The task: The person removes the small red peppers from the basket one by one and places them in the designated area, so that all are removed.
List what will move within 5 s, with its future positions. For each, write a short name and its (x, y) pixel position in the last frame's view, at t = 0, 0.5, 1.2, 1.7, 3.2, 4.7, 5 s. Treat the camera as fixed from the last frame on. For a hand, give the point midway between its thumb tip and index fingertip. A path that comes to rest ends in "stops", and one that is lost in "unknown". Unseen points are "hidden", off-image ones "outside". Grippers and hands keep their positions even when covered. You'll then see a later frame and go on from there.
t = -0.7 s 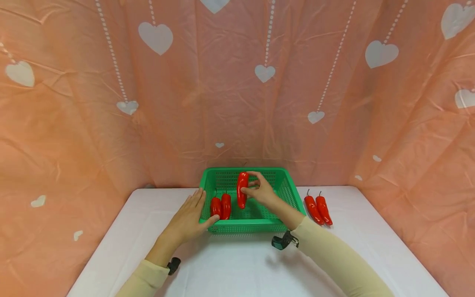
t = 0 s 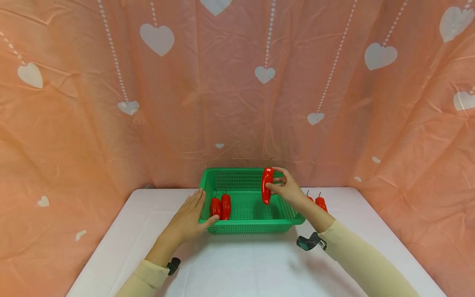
red chili pepper: (266, 186) (284, 183) (310, 185) (321, 197) (331, 209) stops
right hand: (266, 176) (284, 174) (311, 178) (322, 189) (330, 202) (329, 191) (320, 185)

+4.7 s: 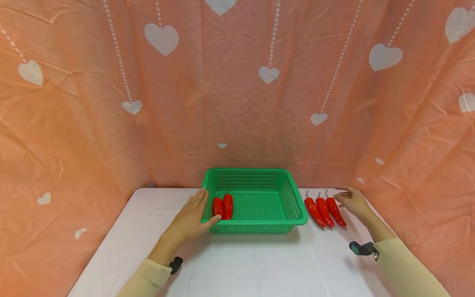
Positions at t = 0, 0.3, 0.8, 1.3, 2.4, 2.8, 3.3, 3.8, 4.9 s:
right hand: (331, 192) (322, 186) (307, 180) (288, 180) (255, 186) (246, 188) (239, 189) (232, 191) (226, 193)

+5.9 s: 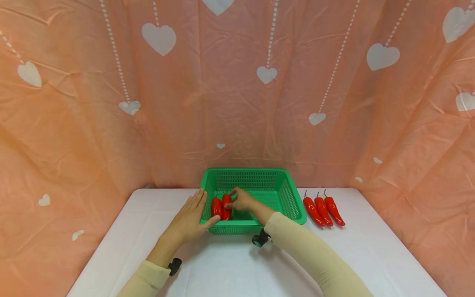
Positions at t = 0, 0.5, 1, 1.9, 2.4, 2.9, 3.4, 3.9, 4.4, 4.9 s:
red chili pepper: (226, 207) (226, 207) (226, 206) (229, 199) (229, 190) (239, 185) (262, 180) (285, 179) (310, 181) (331, 189)
right hand: (225, 201) (224, 202) (224, 202) (227, 189) (229, 182) (239, 175) (262, 170) (286, 169) (311, 172) (333, 181)

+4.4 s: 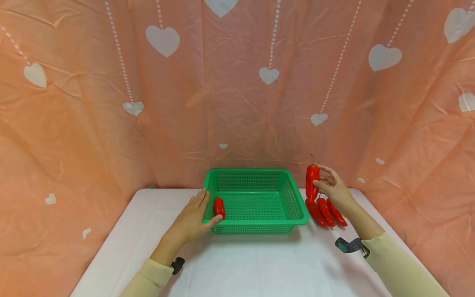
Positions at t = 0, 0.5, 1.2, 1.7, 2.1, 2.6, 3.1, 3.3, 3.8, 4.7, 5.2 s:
red chili pepper: (312, 181) (333, 190) (348, 203) (347, 209) stops
right hand: (313, 172) (335, 182) (348, 194) (346, 201) (344, 203) (345, 204) (344, 205) (345, 204) (349, 201) (324, 184) (303, 180)

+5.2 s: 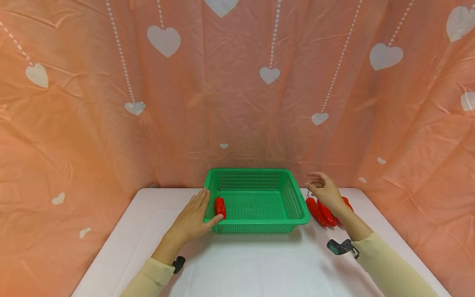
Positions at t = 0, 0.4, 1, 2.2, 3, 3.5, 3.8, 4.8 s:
right hand: (304, 179) (287, 180) (264, 184) (230, 188) (219, 193) (219, 198) (218, 201) (217, 205)

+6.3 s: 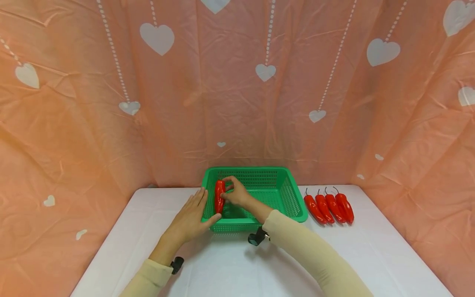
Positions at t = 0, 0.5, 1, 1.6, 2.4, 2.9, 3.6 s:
red chili pepper: (220, 196) (222, 189) (231, 185) (252, 181) (283, 180) (307, 181) (337, 188)
right hand: (218, 189) (222, 181) (232, 177) (254, 173) (287, 171) (309, 170) (337, 178)

